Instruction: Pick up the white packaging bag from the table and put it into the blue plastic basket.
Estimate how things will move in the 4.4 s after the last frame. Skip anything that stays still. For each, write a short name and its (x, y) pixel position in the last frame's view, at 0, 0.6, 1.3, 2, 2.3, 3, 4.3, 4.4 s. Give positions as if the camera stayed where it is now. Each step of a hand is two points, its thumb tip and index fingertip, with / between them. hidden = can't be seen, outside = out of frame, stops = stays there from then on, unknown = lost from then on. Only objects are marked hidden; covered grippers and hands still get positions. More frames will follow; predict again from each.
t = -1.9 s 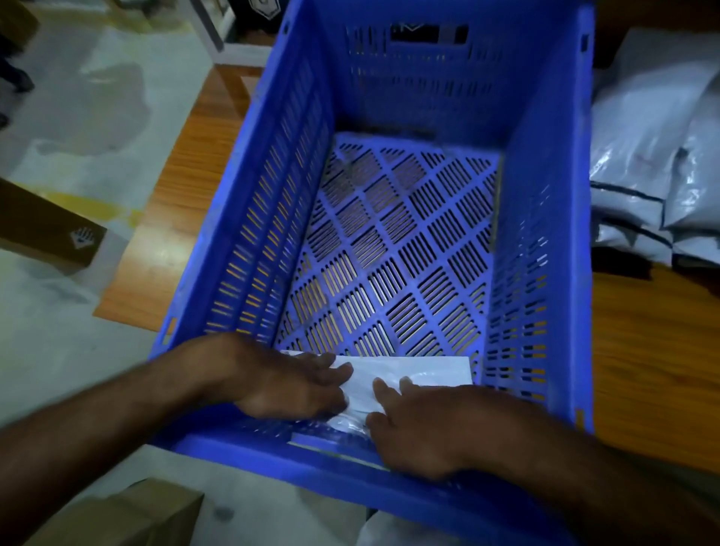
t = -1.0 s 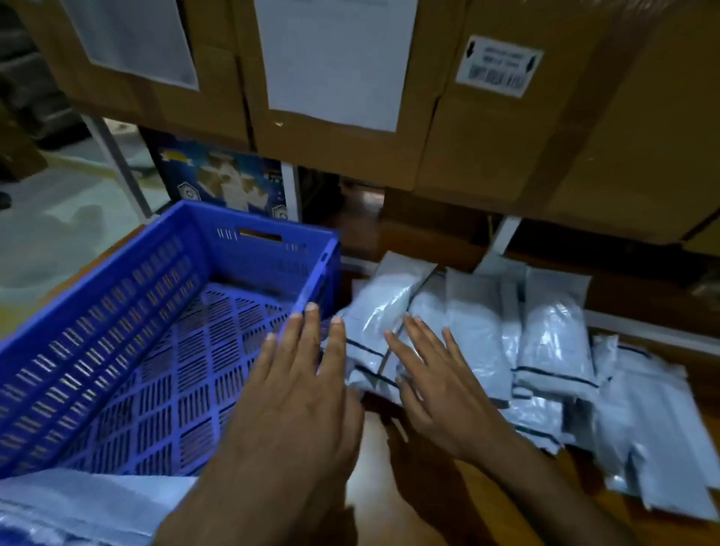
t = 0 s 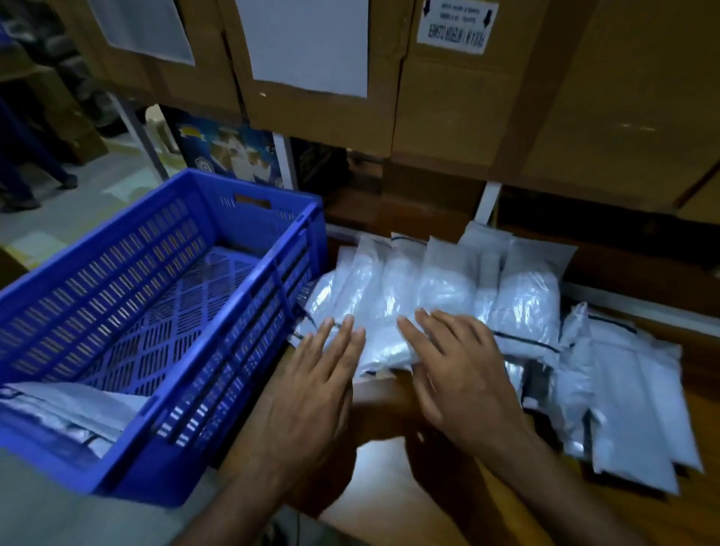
white packaging bag: (382, 347) (403, 468) (401, 470) (411, 473) (408, 465) (396, 459) (394, 474) (395, 475)
left hand: (348, 389)/(359, 337) (392, 471)/(393, 419) (392, 464)/(393, 422) (426, 476)/(429, 433) (429, 462)/(432, 422) (381, 446)/(383, 403) (369, 456)/(378, 415) (368, 455)/(377, 415)
right hand: (422, 379)/(410, 331) (415, 486)/(425, 440) (413, 484)/(426, 438) (456, 484)/(469, 442) (456, 475)/(464, 438) (406, 464)/(420, 425) (395, 472)/(408, 428) (397, 472)/(410, 427)

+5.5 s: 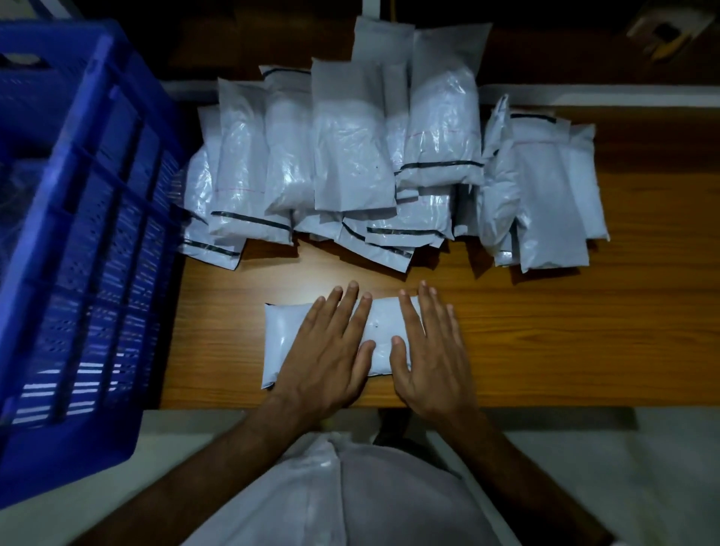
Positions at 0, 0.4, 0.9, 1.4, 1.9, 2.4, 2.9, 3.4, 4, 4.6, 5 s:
white packaging bag: (354, 338) (355, 338) (347, 338) (346, 341) (346, 340) (235, 260) outside outside outside stops
left hand: (366, 341)/(358, 296) (368, 339)/(357, 294) (333, 335)/(317, 291) (324, 337)/(313, 296) (326, 369)/(323, 320) (165, 336)/(180, 233) outside outside/(1, 370) outside (101, 207)/(54, 117) (362, 179)/(321, 140)
right hand: (397, 336)/(408, 291) (397, 334)/(406, 293) (358, 343)/(369, 296) (347, 346)/(353, 301) (375, 379)/(363, 317) (311, 307)/(257, 217) outside outside/(7, 365) outside (250, 212)/(230, 158) (374, 147)/(340, 100)

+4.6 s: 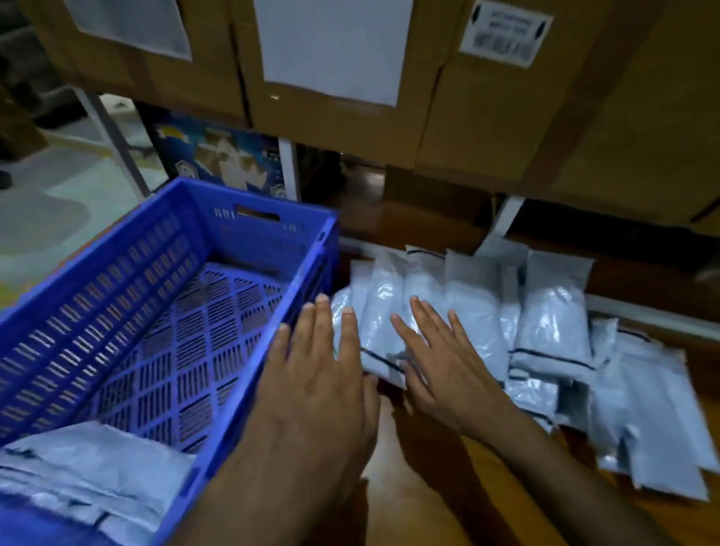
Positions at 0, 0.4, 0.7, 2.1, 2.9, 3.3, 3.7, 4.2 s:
white packaging bag: (477, 310) (477, 310) (470, 306) (437, 496) (446, 501) (437, 501) stops
left hand: (375, 358)/(351, 290) (491, 355)/(458, 314) (501, 354)/(466, 313) outside/(390, 480) (414, 484)/(420, 438) (477, 507)/(476, 455) (440, 501)/(434, 445) outside/(437, 471)
right hand: (405, 361)/(397, 315) (492, 325)/(472, 286) (506, 324)/(482, 281) outside/(468, 488) (443, 507)/(455, 457) (509, 511)/(519, 466) (475, 508)/(483, 459) (465, 508)/(471, 456)

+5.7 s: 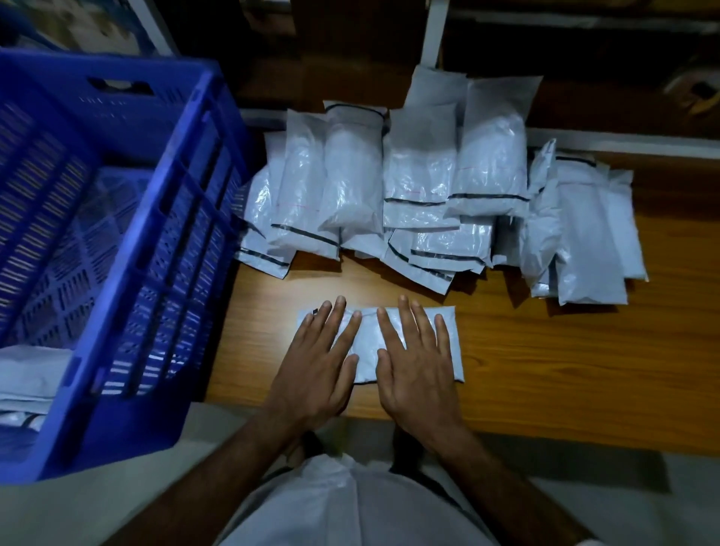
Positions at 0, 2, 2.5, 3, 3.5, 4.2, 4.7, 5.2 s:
white packaging bag: (379, 344) outside (67, 353) (50, 366) (42, 347) stops
white packaging bag: (352, 169) (352, 169) (352, 169) (352, 169) (352, 169) (352, 169) (337, 171) (338, 169)
right hand: (384, 349)/(387, 307) outside (70, 399)/(95, 329) (46, 392)/(89, 338) (29, 339)/(61, 275) (416, 194)/(402, 158) (379, 176)/(352, 129) (384, 183)/(356, 145)

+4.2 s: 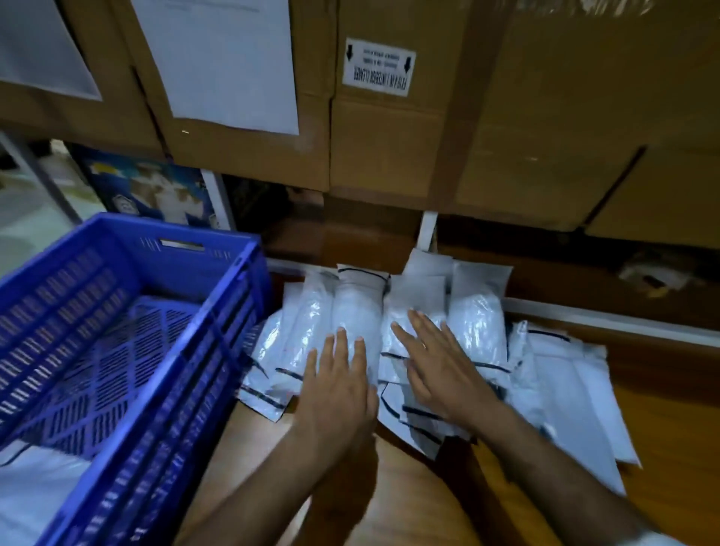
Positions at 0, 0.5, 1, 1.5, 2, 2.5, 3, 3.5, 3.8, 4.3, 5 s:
white packaging bag: (358, 315) (342, 322) (342, 328) (369, 500) (368, 513) (367, 512) (364, 519) (363, 516) (363, 516) (372, 519) (367, 504)
left hand: (375, 374)/(359, 328) (362, 370)/(341, 312) (335, 403)/(334, 333) outside/(349, 489) (341, 504)/(347, 455) (342, 503)/(344, 461) (396, 525)/(393, 473) (347, 505)/(347, 462) (349, 505)/(348, 452) outside/(365, 475) (333, 499)/(340, 448)
right hand: (408, 355)/(398, 322) (378, 330)/(358, 291) (381, 344)/(360, 312) outside/(384, 504) (367, 533)/(384, 470) (366, 531)/(381, 469) (414, 526)/(425, 474) (376, 524)/(387, 471) (375, 520)/(385, 470) outside/(404, 483) (371, 514)/(375, 460)

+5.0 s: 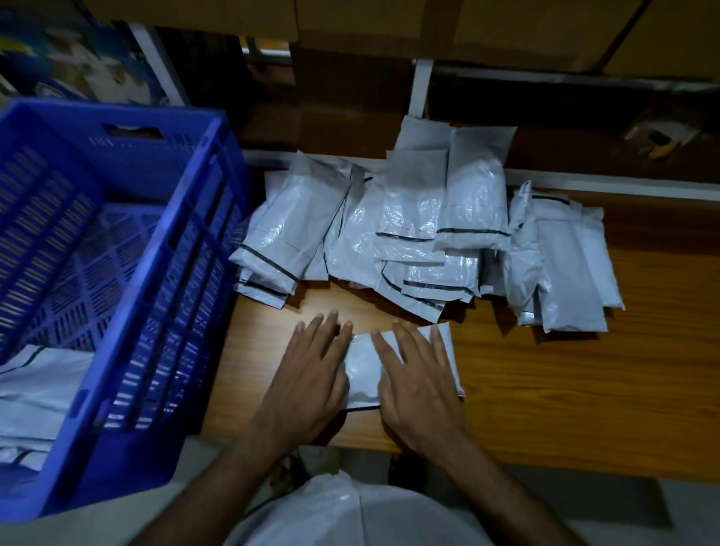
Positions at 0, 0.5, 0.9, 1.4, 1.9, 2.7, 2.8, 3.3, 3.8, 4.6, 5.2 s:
white packaging bag: (377, 366) (382, 369) (380, 371) (382, 370) (373, 366) (92, 240) (30, 242) (82, 352) (43, 378) (62, 372) (62, 372)
left hand: (345, 364)/(346, 323) (351, 361)/(349, 326) (385, 368)/(383, 333) (391, 373)/(386, 330) (345, 394)/(348, 336) outside/(24, 206) outside (34, 362)/(84, 319) outside/(54, 347) (47, 322)/(63, 272) (398, 255)/(378, 217)
right hand: (381, 372)/(381, 330) (374, 374)/(378, 335) (415, 364)/(426, 332) (415, 366)/(421, 332) (411, 411)/(391, 345) (162, 284)/(128, 209) (84, 281)/(59, 208) (78, 391)/(103, 322) (51, 421)/(89, 351) (127, 301)/(126, 243) (426, 238)/(416, 209)

